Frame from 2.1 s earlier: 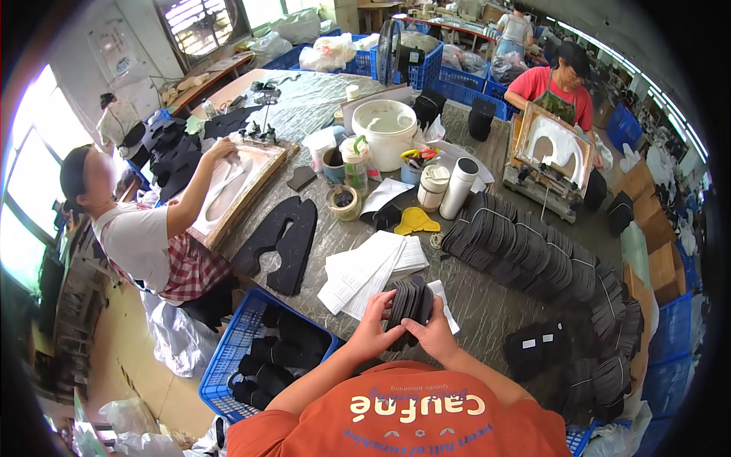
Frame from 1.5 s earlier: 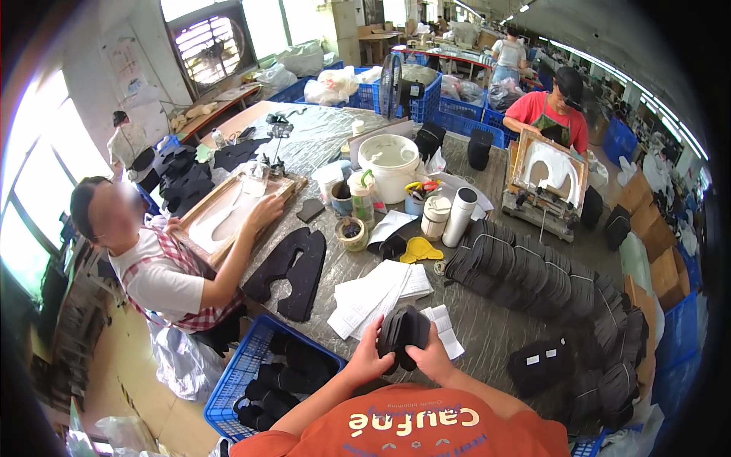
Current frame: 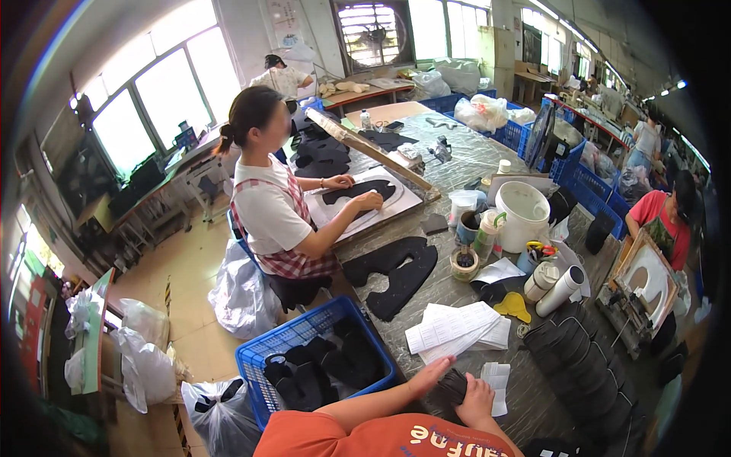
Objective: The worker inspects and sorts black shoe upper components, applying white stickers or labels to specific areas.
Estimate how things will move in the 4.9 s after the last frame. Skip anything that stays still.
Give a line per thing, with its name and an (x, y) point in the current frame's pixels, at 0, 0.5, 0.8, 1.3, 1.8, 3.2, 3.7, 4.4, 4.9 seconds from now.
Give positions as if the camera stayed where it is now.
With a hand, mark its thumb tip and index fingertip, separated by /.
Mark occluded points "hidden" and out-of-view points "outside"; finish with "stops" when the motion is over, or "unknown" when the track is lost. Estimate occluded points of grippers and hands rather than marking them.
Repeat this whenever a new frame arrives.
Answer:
stack of plain black fabric pieces: (452, 386) (465, 384) (460, 382) (455, 388) (467, 390) (496, 435) (514, 433) stops
white label backing sheet: (496, 387) (496, 387) (496, 387) (496, 387) (496, 387) (493, 374) (476, 427) (456, 416) (451, 418)
left hand: (445, 362)/(452, 357) (463, 377)/(466, 360) (464, 386)/(462, 366) (444, 390)/(446, 379) (447, 385)/(450, 380) (470, 363)/(470, 359) (481, 416)/(474, 413) (470, 439)/(471, 435) (469, 441)/(470, 435)
right hand: (453, 406)/(467, 377) (457, 398)/(474, 374) (453, 402)/(467, 377) (457, 403)/(468, 381) (468, 403)/(490, 383) (491, 433)/(508, 431) (493, 422)/(497, 418) (502, 429)/(502, 430) (501, 427)/(501, 429)

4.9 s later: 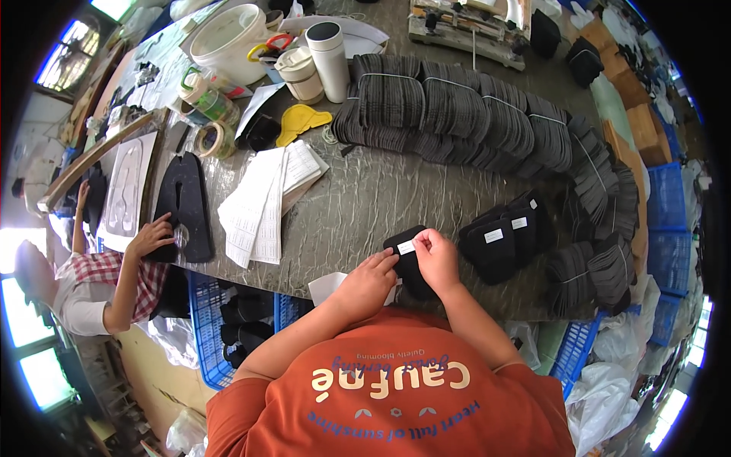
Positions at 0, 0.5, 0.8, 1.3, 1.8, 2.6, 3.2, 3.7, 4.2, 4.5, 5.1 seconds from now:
white label backing sheet: (340, 288) (348, 268) (351, 264) (385, 293) (389, 294) (357, 291) (350, 287) (355, 295) (388, 289) (386, 281) (371, 303)
left hand: (391, 286)/(387, 278) (393, 285)/(392, 277) (401, 277)/(396, 273) (388, 274)/(386, 274) (391, 270)/(386, 265) (392, 290)/(387, 281) (396, 288)/(390, 282) (388, 291)/(381, 288) (385, 257)/(381, 252) (386, 268)/(379, 262) (391, 291)/(384, 287)
right hand: (414, 242)/(417, 243) (414, 243)/(424, 231) (420, 236)/(428, 228) (447, 232)/(453, 231) (398, 265)/(402, 263) (409, 247)/(413, 247) (409, 247)/(422, 233) (423, 238)/(433, 239) (393, 289)/(401, 263) (391, 279)/(397, 261) (418, 247)/(420, 247)

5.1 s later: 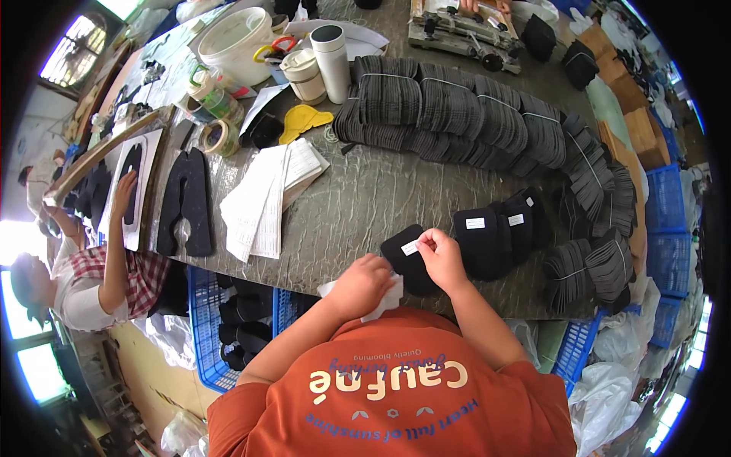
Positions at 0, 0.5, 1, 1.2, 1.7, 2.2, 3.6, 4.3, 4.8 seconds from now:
white label backing sheet: (369, 296) (350, 293) (345, 281) (351, 267) (365, 283) (344, 288) (351, 269) (387, 284) (345, 293)
left hand: (390, 287)/(383, 283) (395, 284)/(390, 279) (401, 281)/(395, 275) (403, 275)/(399, 271) (393, 268)/(390, 269) (391, 279)/(387, 276) (402, 282)/(395, 279) (389, 265)/(384, 268) (393, 286)/(390, 281)
right hand: (416, 244)/(419, 245) (410, 244)/(412, 245) (411, 244)/(422, 231) (419, 237)/(428, 230) (480, 223)/(487, 214) (421, 241)/(426, 242) (418, 237)/(425, 237) (403, 266)/(407, 264) (410, 246)/(413, 247)

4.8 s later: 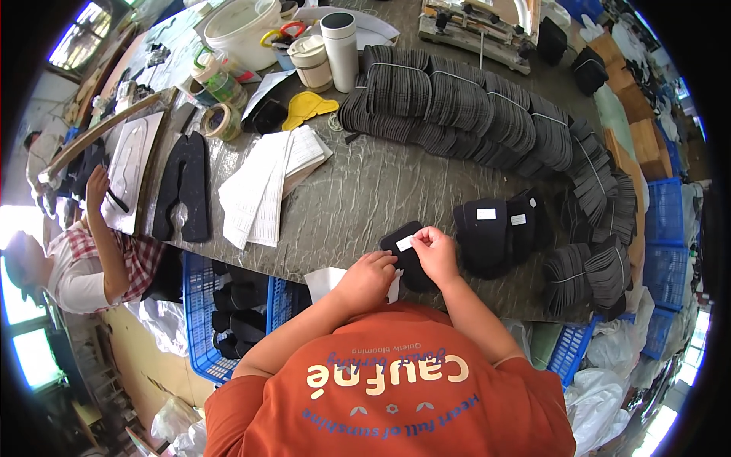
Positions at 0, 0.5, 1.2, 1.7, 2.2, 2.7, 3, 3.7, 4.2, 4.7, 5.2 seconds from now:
white label backing sheet: (343, 284) (342, 281) (342, 281) (345, 288) (368, 283) (365, 289) (372, 284) (346, 285) (345, 283) (346, 282) (346, 267)
left hand: (392, 280)/(389, 274) (396, 280)/(393, 273) (389, 282)/(387, 278) (392, 282)/(388, 278) (390, 267)/(389, 265) (383, 267)/(371, 273) (381, 265)/(372, 270) (392, 283)/(387, 274) (392, 282)/(389, 272) (393, 280)/(389, 273) (393, 275)/(389, 270)
right hand: (410, 240)/(413, 241) (409, 240)/(412, 240) (423, 229)/(429, 230) (414, 235)/(420, 233) (497, 217)/(506, 211) (410, 244)/(409, 243) (407, 247)/(410, 247) (404, 239)/(407, 237) (406, 239)/(418, 218) (407, 240)/(420, 218) (422, 226)/(429, 226)

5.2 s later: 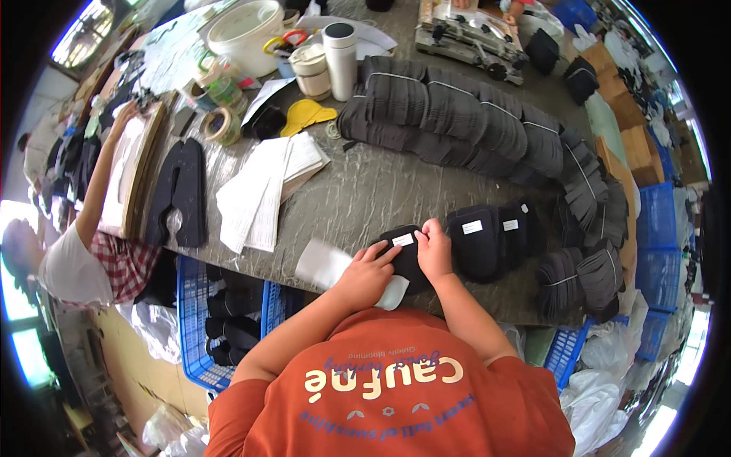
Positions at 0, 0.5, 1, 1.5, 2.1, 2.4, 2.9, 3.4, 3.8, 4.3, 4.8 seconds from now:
stack of plain black fabric pieces: (402, 260) (409, 249) (345, 197) stops
white label backing sheet: (343, 272) (426, 292) (485, 377) (507, 380) hidden hidden hidden hidden hidden hidden hidden
large stack of labeled black fabric pieces: (496, 236) (496, 236) (496, 236) (496, 236) (496, 236) (496, 236) (496, 236) (489, 238) (475, 232) (461, 234) (470, 239)
small stack of labeled black fabric pieces: hidden (472, 240) (472, 240) (472, 240) (436, 238) (427, 254) (415, 244) (393, 197) stops
left hand: (388, 280)/(384, 276) (418, 277)/(417, 269) (338, 233)/(350, 222) (398, 264)/(398, 254) (427, 239)/(410, 217) (393, 260)/(418, 209) (382, 253)/(405, 212) (422, 262)/(412, 249) (449, 244)/(437, 242) (443, 233)/(440, 227) (463, 243)/(448, 212)
right hand: (416, 233)/(423, 232) (424, 282)/(433, 265) (491, 389)/(493, 393) (502, 282)/(516, 280) (426, 248)/(453, 237) (417, 273)/(462, 235) (397, 265)/(437, 229) (481, 249)/(507, 238) (480, 231)/(507, 216) (472, 242)/(495, 233) (475, 249)/(497, 247)

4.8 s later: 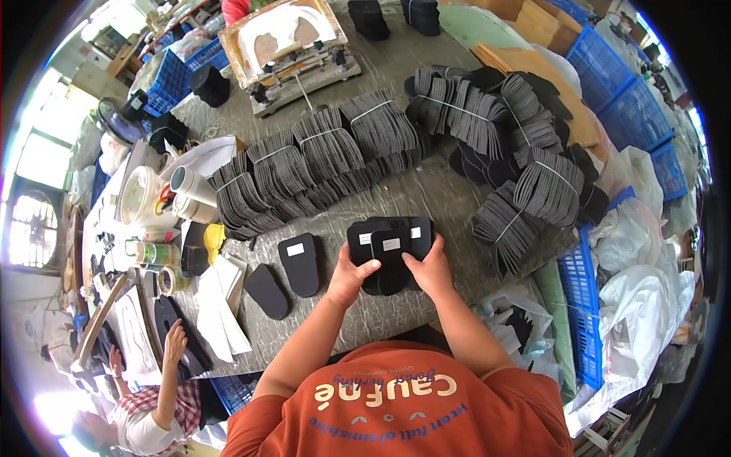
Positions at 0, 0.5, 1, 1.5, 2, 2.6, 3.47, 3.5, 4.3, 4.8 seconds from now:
large stack of labeled black fabric pieces: (389, 251) (395, 264) (390, 285) (383, 283) (354, 323) (358, 286) (346, 289) (345, 288) (353, 255) (283, 299)
small stack of labeled black fabric pieces: (300, 264) (300, 264) (300, 264) (300, 264) (333, 260) hidden hidden hidden hidden hidden
left hand: (378, 262)/(360, 238) (390, 273)/(379, 248) (373, 305)/(389, 264) (365, 306)/(364, 256) (326, 271)/(305, 250) (359, 333)/(339, 265) (269, 273)/(267, 269) (255, 268)/(255, 267) (228, 235)/(229, 237) (276, 275)/(277, 258)
right hand: (405, 254)/(431, 235) (432, 252)/(397, 251) (384, 316)/(402, 256) (384, 305)/(399, 260) (377, 333)/(370, 303) (383, 307)/(387, 246) (386, 303)/(349, 260) (387, 303)/(351, 258) (391, 275)/(382, 251) (331, 287)/(304, 271)

